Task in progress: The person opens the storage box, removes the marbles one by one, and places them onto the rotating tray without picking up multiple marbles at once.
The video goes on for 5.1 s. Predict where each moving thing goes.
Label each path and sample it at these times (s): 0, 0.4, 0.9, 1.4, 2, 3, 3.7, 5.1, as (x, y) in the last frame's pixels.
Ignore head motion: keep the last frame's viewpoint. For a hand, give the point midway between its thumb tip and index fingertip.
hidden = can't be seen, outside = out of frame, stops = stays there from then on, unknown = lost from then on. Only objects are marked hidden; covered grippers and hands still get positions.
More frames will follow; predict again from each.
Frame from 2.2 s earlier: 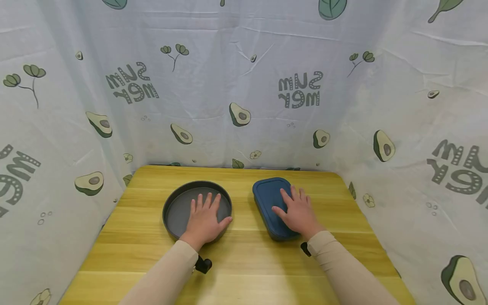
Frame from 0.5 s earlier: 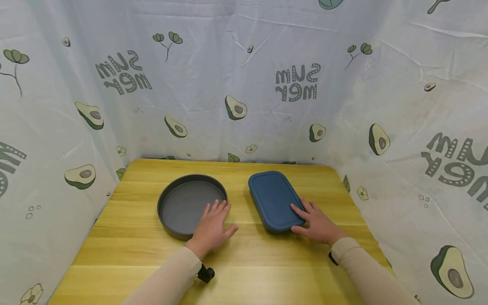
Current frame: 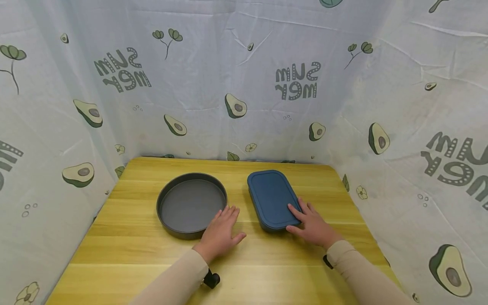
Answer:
blue storage box: (274, 205) (272, 205) (268, 205) (264, 205) stops
blue box lid: (274, 198) (272, 198) (268, 199) (264, 198) stops
right hand: (297, 217) (294, 218) (289, 219) (283, 219) (282, 222) (284, 225) stops

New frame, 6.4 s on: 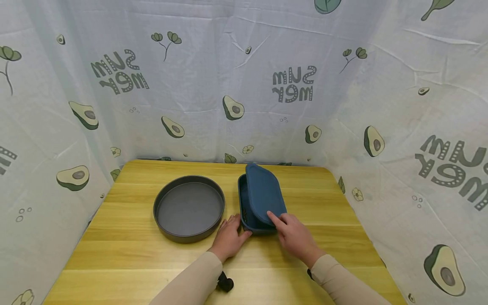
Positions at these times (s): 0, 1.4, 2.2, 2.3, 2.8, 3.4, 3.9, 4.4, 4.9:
blue box lid: (265, 194) (278, 187) (292, 193) (293, 193) (296, 194) (299, 197) (300, 198) (301, 201) (301, 203)
right hand: (281, 223) (293, 210) (310, 208) (311, 208) (318, 211) (325, 215) (327, 219) (329, 223) (328, 227)

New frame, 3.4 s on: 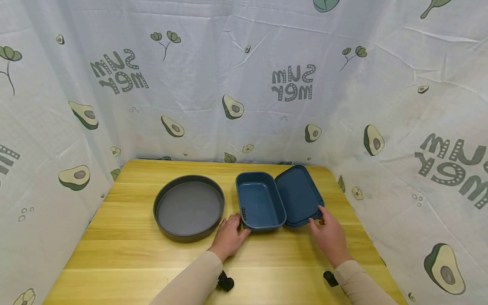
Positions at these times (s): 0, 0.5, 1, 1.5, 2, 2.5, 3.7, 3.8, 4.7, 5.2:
right hand: (324, 214) (326, 218) (328, 222) (328, 226) (327, 229) (326, 230) (315, 221) (313, 220) (306, 214) (305, 213)

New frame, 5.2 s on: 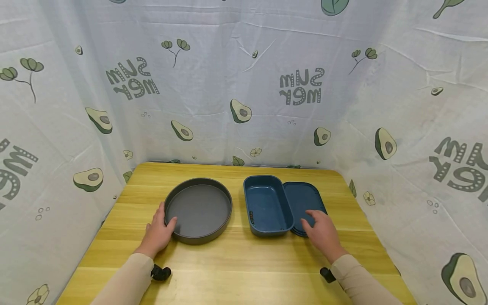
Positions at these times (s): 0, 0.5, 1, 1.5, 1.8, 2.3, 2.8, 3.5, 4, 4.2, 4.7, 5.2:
right hand: (314, 218) (302, 212) (283, 204) (270, 199) (263, 206) (261, 211) stops

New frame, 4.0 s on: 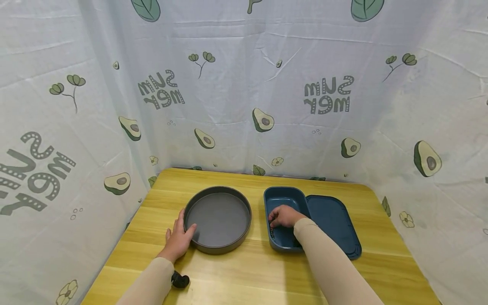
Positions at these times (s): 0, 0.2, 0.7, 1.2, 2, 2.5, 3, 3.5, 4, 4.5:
dark glass marble: (271, 225) (271, 224) (270, 225) (271, 221) (270, 200) (254, 200) (237, 206) (227, 212) (221, 216) (219, 217)
right hand: (279, 226) (279, 227) (279, 227) (280, 224) (278, 203) (262, 203) (245, 209) (233, 216) (227, 220) (226, 221)

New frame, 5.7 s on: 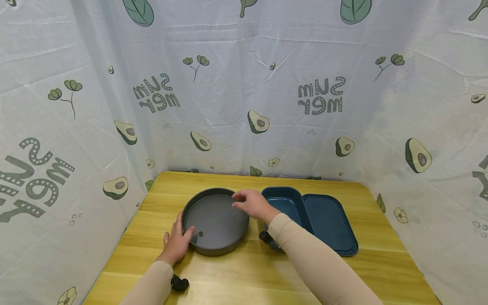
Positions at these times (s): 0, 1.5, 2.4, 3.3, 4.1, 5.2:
right hand: (240, 203) (285, 224) (280, 229) stops

